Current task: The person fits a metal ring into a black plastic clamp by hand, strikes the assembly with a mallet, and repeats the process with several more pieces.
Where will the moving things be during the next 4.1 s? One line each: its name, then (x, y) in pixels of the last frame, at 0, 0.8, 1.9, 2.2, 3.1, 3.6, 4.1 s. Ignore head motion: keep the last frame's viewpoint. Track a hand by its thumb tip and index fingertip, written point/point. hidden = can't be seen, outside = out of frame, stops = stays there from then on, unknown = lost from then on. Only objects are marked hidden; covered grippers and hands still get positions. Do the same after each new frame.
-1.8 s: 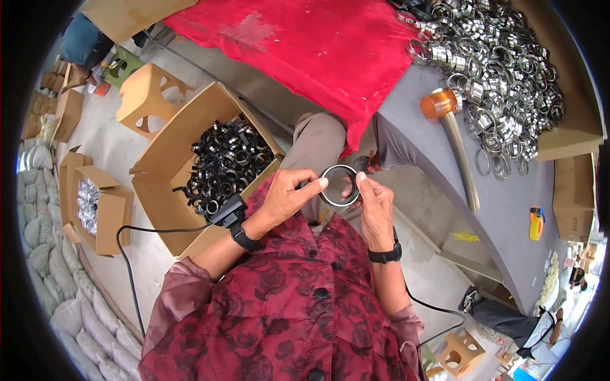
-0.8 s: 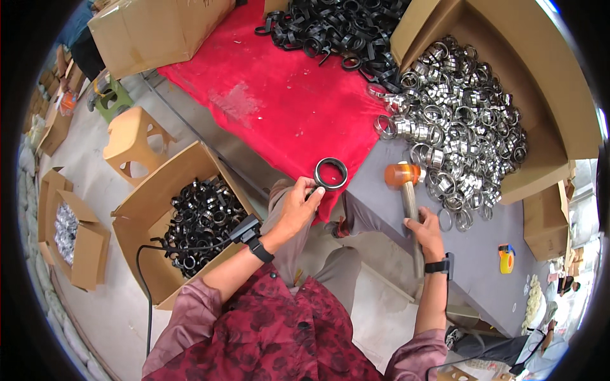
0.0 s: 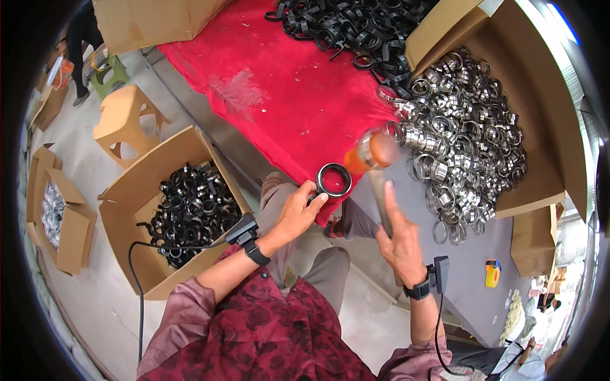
orange-headed mallet: (376, 177) (366, 168) (396, 169) (374, 168) (388, 172) (397, 183) (402, 194)
metal ring: (334, 179) (333, 180) (333, 179) (333, 180) (330, 179) (342, 197) (350, 224)
black plastic clamp: (332, 182) (331, 182) (331, 182) (331, 182) (328, 181) (339, 198) (345, 225)
left hand: (324, 195)/(319, 193) (325, 195)/(320, 197) (325, 194)/(320, 196) (326, 193)/(319, 197) (323, 192)/(320, 194) (328, 211)/(329, 208) (332, 245)/(328, 229)
right hand: (383, 230)/(391, 183) (379, 221)/(383, 172) (393, 221)/(410, 175) (381, 224)/(384, 177) (390, 212)/(400, 173) (406, 207)/(415, 191) (364, 224)/(366, 222)

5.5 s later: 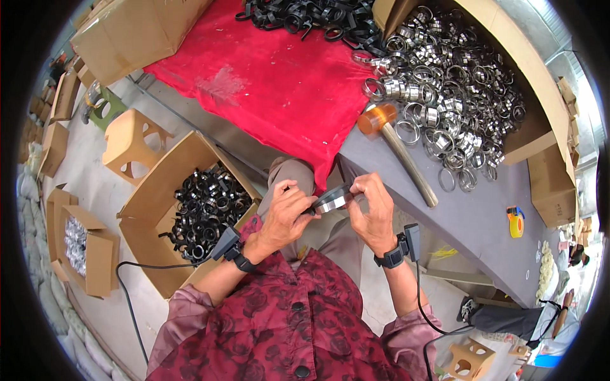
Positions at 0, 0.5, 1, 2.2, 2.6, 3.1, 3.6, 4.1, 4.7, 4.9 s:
metal ring: (332, 203) (321, 226) (305, 266) (300, 265) (296, 273) (299, 269) (301, 230) (292, 227) (305, 205) (305, 207)
black plastic clamp: (330, 197) (317, 221) (303, 261) (294, 253) (293, 258) (295, 248) (298, 228) (292, 229) (303, 208) (303, 210)
left hand: (314, 216)/(313, 202) (312, 226)/(313, 234) (301, 263)/(303, 271) (294, 261)/(293, 270) (291, 265)/(290, 276) (285, 240)/(292, 250) (288, 211)/(294, 217) (281, 210)/(289, 217) (302, 231)/(291, 192) (300, 232)/(291, 192)
right hand: (353, 197)/(356, 188) (334, 227)/(334, 220) (314, 263)/(313, 258) (311, 262)/(310, 255) (307, 273)/(308, 266) (313, 266)/(315, 261) (315, 222)/(321, 218) (302, 222)/(306, 205) (321, 201)/(315, 198) (319, 205)/(315, 199)

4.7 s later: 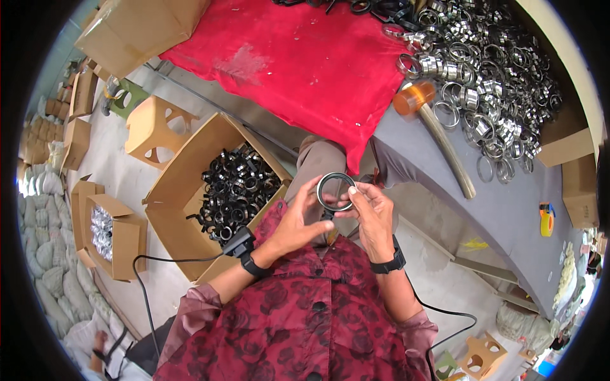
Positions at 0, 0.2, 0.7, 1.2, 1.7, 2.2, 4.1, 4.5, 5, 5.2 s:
metal ring: (336, 191) (336, 194) (334, 216) (317, 227) (311, 240) (317, 237) stops
black plastic clamp: (335, 194) (334, 197) (331, 217) (316, 226) (309, 238) (315, 236) stops
left hand: (332, 220)/(322, 176) (330, 221)/(322, 176) (315, 238)/(324, 187) (303, 239)/(319, 198) (296, 239)/(315, 203) (300, 242)/(322, 209) (300, 236)/(309, 215) stops
right hand: (353, 187)/(347, 183) (351, 193)/(347, 184) (322, 242)/(340, 184) (310, 246)/(329, 195) (309, 256)/(318, 209) (305, 254)/(326, 207) (304, 255)/(323, 210) (303, 253)/(325, 209) (301, 250)/(329, 207) (301, 251)/(330, 206)

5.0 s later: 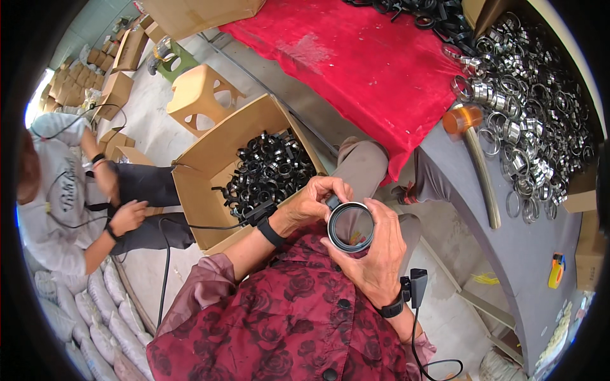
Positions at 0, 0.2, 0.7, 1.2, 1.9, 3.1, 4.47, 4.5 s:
metal ring: (351, 227) (351, 226) (352, 223) (356, 225) (362, 228) (367, 206) (407, 128) (408, 130)
black plastic clamp: (348, 224) (348, 223) (350, 220) (353, 222) (358, 225) (362, 204) (404, 132) (404, 133)
left hand: (332, 223)/(341, 205) (331, 222)/(344, 202) (333, 219)/(343, 201) (337, 226)/(342, 203) (341, 228)/(347, 207) (347, 209)/(346, 189) (392, 153)/(387, 139) (392, 153)/(387, 140)
right hand: (330, 238)/(368, 201) (329, 239)/(370, 200) (331, 238)/(371, 198) (371, 217)/(370, 201) (378, 215)/(376, 203) (363, 226)/(370, 205) (468, 186)/(468, 165) (466, 185)/(462, 165)

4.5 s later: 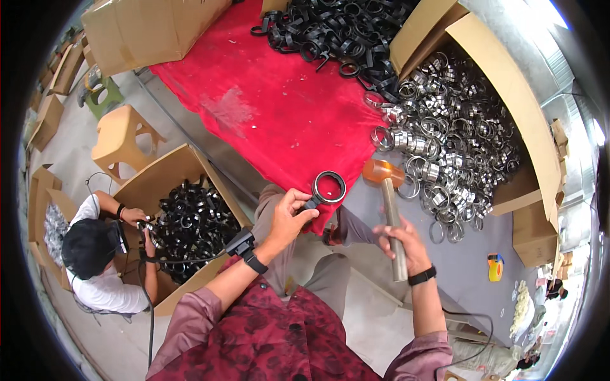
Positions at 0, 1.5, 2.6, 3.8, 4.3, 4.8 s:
orange-headed mallet: (389, 198) (369, 165) (402, 182) (398, 213) (416, 225) (412, 222)
metal ring: (330, 188) (335, 192) (335, 191) (311, 193) hidden hidden
black plastic clamp: (326, 190) (331, 195) (331, 194) (308, 196) hidden hidden
left hand: (315, 211)/(309, 198) (318, 214)/(310, 206) (318, 214)/(312, 206) (298, 214)/(291, 204) (202, 236)/(184, 229) (231, 264)/(227, 260)
right hand: (389, 231)/(383, 212) (394, 224)/(397, 173) (381, 247)/(406, 216) (396, 256)/(408, 229) (406, 246)/(422, 228) (405, 238)/(411, 225)

